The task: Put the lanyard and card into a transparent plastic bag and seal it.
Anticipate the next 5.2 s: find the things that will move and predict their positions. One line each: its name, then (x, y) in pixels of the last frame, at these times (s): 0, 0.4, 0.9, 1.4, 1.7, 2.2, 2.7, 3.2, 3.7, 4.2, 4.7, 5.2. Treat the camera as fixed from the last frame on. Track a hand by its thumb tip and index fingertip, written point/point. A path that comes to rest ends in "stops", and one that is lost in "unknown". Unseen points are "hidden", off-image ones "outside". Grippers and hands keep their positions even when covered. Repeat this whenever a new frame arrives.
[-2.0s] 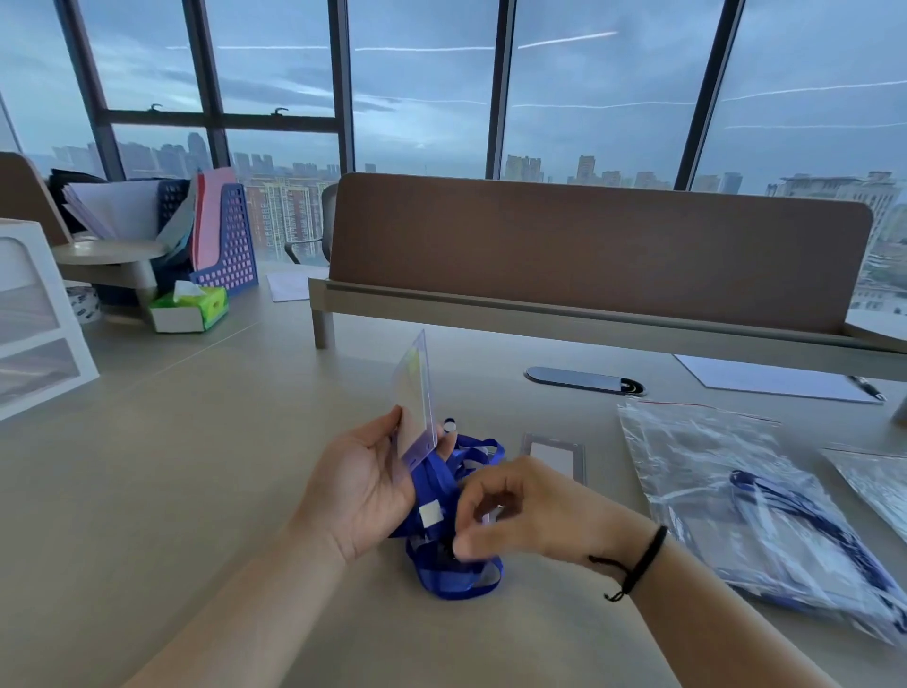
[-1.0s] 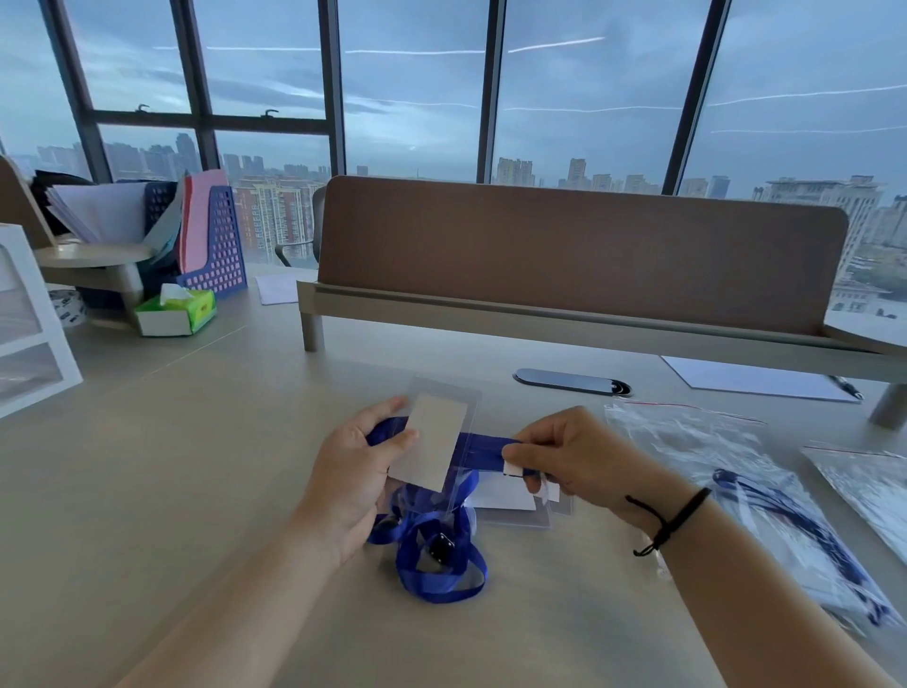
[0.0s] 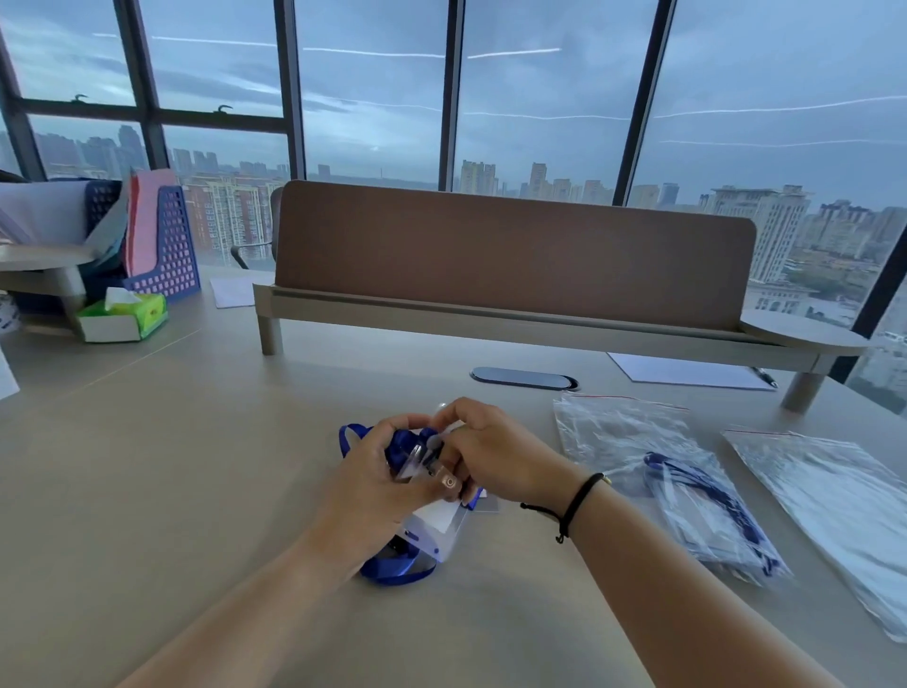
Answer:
clear badge holder with white card: (437, 519) (512, 536) (680, 513) (777, 480) (766, 467) (746, 459) (729, 435) (632, 454) (490, 466) (495, 521) (505, 538) (523, 556)
blue lanyard: (414, 451) (523, 481) (689, 483) (782, 465) (770, 450) (749, 445) (733, 420) (638, 437) (501, 447) (501, 499) (511, 517) (527, 523)
transparent zip bag: (836, 511) (836, 511) (836, 511) (836, 511) (853, 566) (843, 574) (857, 542) (823, 457) (618, 482) (581, 510) (600, 518) (565, 493)
left hand: (459, 488)/(433, 430) (518, 457)/(527, 459) (675, 456)/(670, 449) (765, 443)/(765, 449) (747, 425)/(741, 438) (729, 423)/(720, 429) (708, 404)/(706, 405) (612, 418)/(617, 414) (474, 425)/(484, 418) (477, 464)/(472, 480) (485, 487)/(485, 510) (519, 495)/(520, 502)
right hand: (451, 433)/(433, 433) (526, 455)/(519, 459) (780, 482)/(767, 475) (865, 488)/(858, 481) (831, 451)/(804, 435) (790, 432)/(783, 434) (823, 415)/(840, 437) (803, 381)/(755, 368) (588, 496)/(538, 447) (561, 526)/(544, 462) (585, 492)/(573, 478) (553, 499)/(546, 491)

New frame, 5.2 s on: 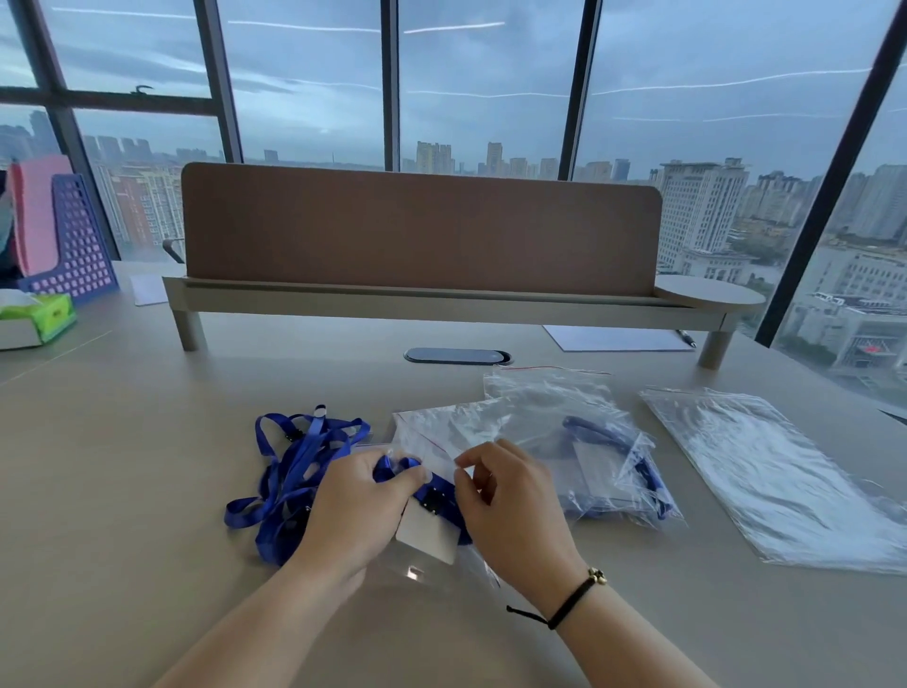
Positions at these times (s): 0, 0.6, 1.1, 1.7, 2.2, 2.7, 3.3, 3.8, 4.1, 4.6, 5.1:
clear badge holder with white card: (428, 525) hidden hidden hidden (438, 496) (382, 665) hidden hidden outside (636, 638) (626, 498)
blue lanyard: (432, 494) (502, 441) (472, 487) (429, 505) (442, 477) (403, 662) hidden hidden outside outside (629, 520)
transparent zip bag: (475, 461) (496, 456) (496, 493) (425, 483) (438, 498) (391, 562) (463, 588) (583, 630) (666, 583) (651, 523) (618, 405)
left hand: (424, 467)/(426, 474) (462, 479)/(477, 464) (460, 465)/(462, 465) (477, 522)/(451, 554) (393, 448)/(401, 461) (291, 366)/(285, 366) (345, 266)/(351, 227) (534, 287)/(529, 288) (458, 324)/(464, 312) (542, 357)/(531, 332) (534, 289)/(539, 304)
right hand: (457, 468)/(451, 460) (457, 463)/(454, 474) (488, 451)/(483, 459) (462, 461)/(463, 431) (468, 428)/(429, 442) (529, 371)/(534, 369) (620, 258)/(610, 196) (660, 265)/(677, 214) (779, 275)/(792, 235) (750, 369)/(731, 370) (681, 299)/(681, 307)

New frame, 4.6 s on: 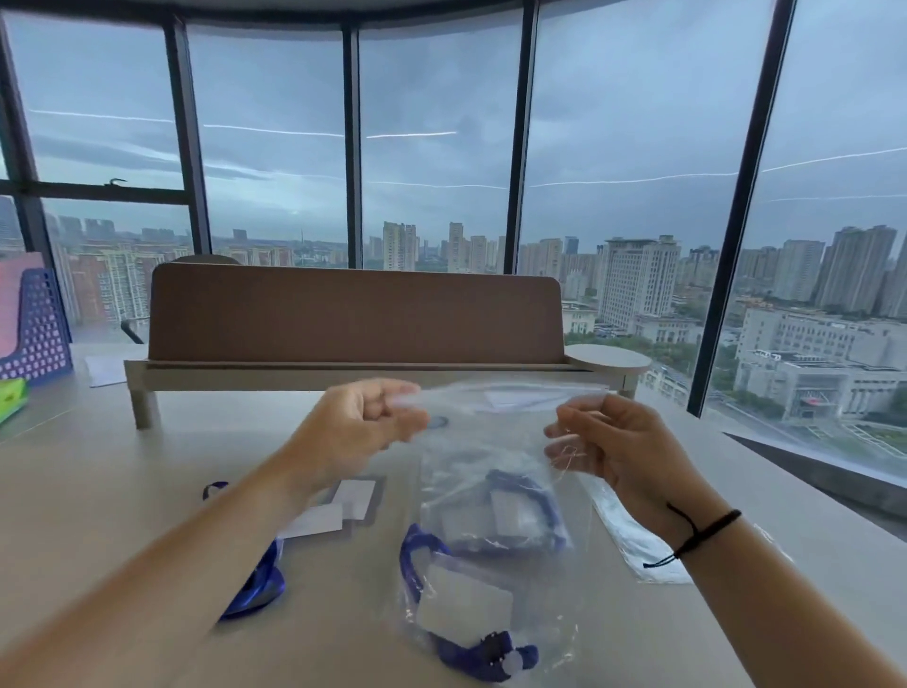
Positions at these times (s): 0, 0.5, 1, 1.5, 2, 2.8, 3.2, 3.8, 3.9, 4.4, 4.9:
clear badge holder with white card: (463, 606) (498, 528) (486, 526) (488, 526) (485, 525) (482, 512) stops
blue lanyard: (468, 645) (501, 541) (494, 539) (503, 538) (503, 540) (510, 530) stops
transparent zip bag: (493, 532) (501, 452) (494, 485) (495, 496) (492, 500) (496, 493) stops
clear badge holder with white card: (312, 521) (312, 521) (312, 521) (312, 521) (312, 521) (312, 521) (317, 531) (349, 504) (351, 502) (340, 503) (335, 529)
blue lanyard: (252, 584) (252, 584) (252, 584) (252, 584) (252, 584) (252, 584) (261, 555) (253, 554) (255, 554) (245, 494) (278, 425)
left hand: (426, 416)/(424, 398) (439, 364)/(445, 375) (456, 393)/(440, 393) (511, 481)/(507, 462) (509, 477)/(498, 457) (254, 521)/(256, 504) (268, 547)/(266, 540) (264, 539)/(258, 531) (273, 535)/(267, 528) (261, 425)/(271, 430) (287, 310)/(303, 311)
right hand: (565, 417)/(558, 419) (550, 367)/(551, 373) (534, 409)/(530, 414) (512, 438)/(524, 411) (497, 465)/(491, 464) (281, 549)/(305, 489) (283, 555)/(313, 489) (362, 485)/(366, 463) (362, 484)/(368, 460) (350, 484)/(355, 471) (299, 478)/(298, 449)

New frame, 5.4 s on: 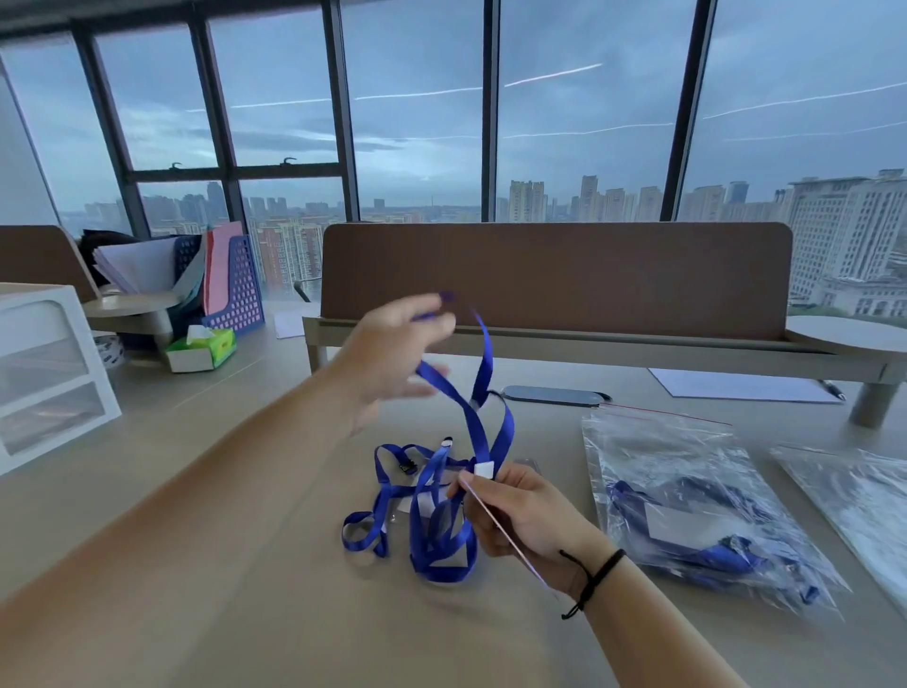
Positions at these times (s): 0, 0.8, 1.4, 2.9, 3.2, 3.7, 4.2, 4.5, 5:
clear badge holder with white card: (503, 532) (522, 546) (529, 527) (504, 519) (556, 525) (609, 521) (563, 454) (551, 543) (582, 568)
blue lanyard: (475, 426) (451, 493) (457, 497) (477, 394) (483, 370) (482, 409) (581, 541) (595, 545) (618, 559)
left hand: (451, 319)/(448, 302) (448, 468)/(481, 481) (460, 494)/(489, 434) (529, 204)/(564, 215) (436, 199)/(477, 209) (378, 378)/(410, 377) (499, 600)/(499, 594) (550, 483)/(545, 467) (652, 565)/(609, 492)
right hand: (453, 471)/(460, 511) (454, 481)/(469, 534) (467, 462)/(480, 513) (426, 436)/(421, 436) (490, 441)/(516, 503) (569, 450)/(624, 484) (606, 465)/(574, 459) (574, 483)/(598, 517) (624, 474)/(635, 499)

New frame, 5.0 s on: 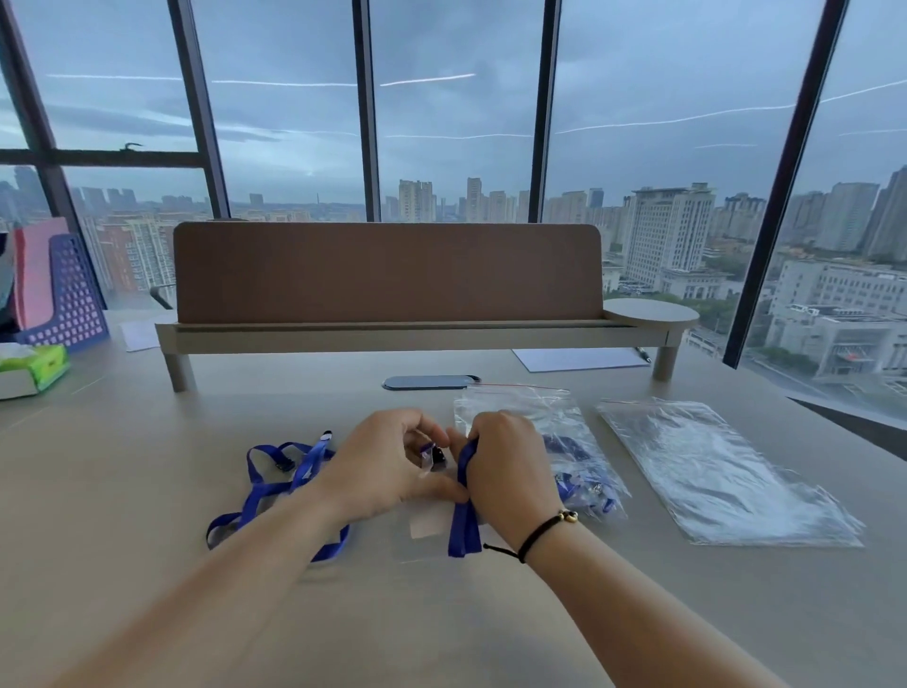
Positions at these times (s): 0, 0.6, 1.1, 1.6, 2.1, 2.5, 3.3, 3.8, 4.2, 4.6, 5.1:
clear badge holder with white card: (437, 518) (476, 493) (511, 434) (589, 435) (612, 410) (609, 406) (592, 392) (562, 382) (472, 387) (344, 507) (304, 591)
blue lanyard: (465, 504) (480, 496) (533, 436) (608, 413) (617, 396) (608, 388) (595, 379) (566, 365) (482, 370) (354, 478) (314, 578)
transparent zip bag: (716, 475) (716, 475) (716, 475) (716, 475) (716, 475) (701, 503) (699, 506) (707, 482) (634, 449) (498, 524) (471, 578)
left hand: (478, 497)/(450, 448) (481, 479)/(485, 422) (505, 413)/(507, 408) (582, 423)/(590, 423) (604, 406)/(607, 402) (597, 391)/(594, 386) (585, 383)/(579, 380) (552, 374)/(556, 372) (459, 383)/(451, 389) (327, 497)/(331, 503) (288, 593)/(296, 563)
right hand: (466, 434)/(474, 452) (493, 455)/(486, 465) (568, 453)/(560, 481) (595, 426)/(604, 457) (628, 402)/(636, 412) (662, 406)/(649, 394) (654, 397)/(652, 400) (659, 380)/(670, 387) (579, 386)/(560, 393) (448, 542)/(400, 547) (411, 624)/(408, 580)

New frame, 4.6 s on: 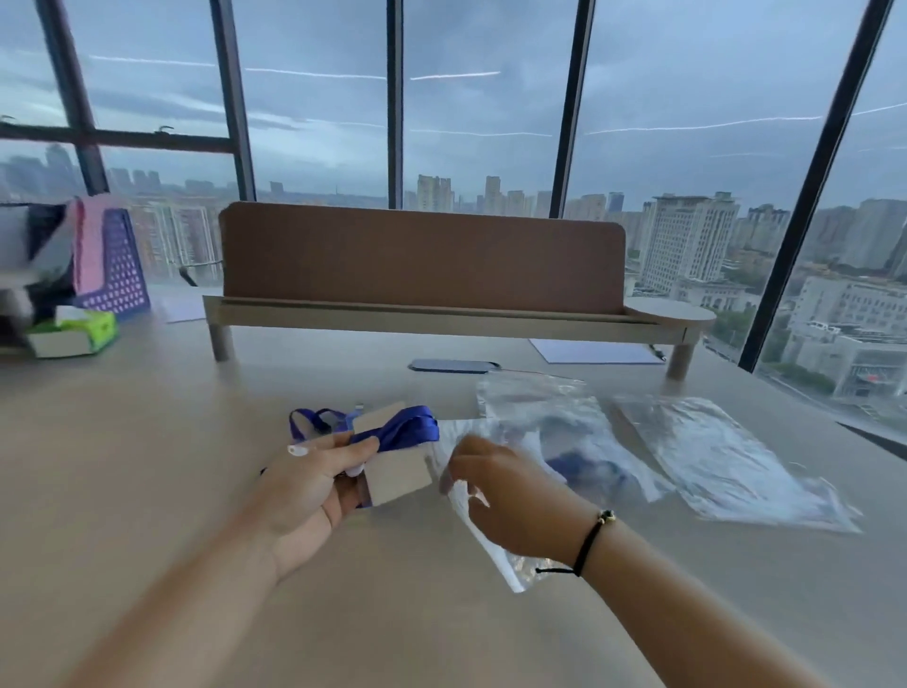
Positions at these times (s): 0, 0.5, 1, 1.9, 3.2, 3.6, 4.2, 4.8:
clear badge holder with white card: (393, 454) (359, 519) (408, 572) (417, 639) hidden (513, 537) (394, 564) (414, 576)
blue lanyard: (401, 430) (367, 509) (409, 557) (437, 625) hidden (508, 532) (387, 552) (418, 591)
transparent zip bag: (524, 482) (498, 532) (483, 533) (465, 556) (485, 566) (482, 551) (410, 589) (436, 540)
left hand: (378, 444)/(382, 449) (346, 519)/(353, 495) (362, 591)/(382, 564) (405, 664)/(428, 645) unknown
right hand: (480, 494)/(437, 494) (446, 560)/(444, 522) (446, 574)/(439, 528) (439, 560)/(435, 557) (454, 632)/(432, 617) (489, 657)/(472, 631) (493, 605)/(504, 574) (545, 447)/(549, 423)

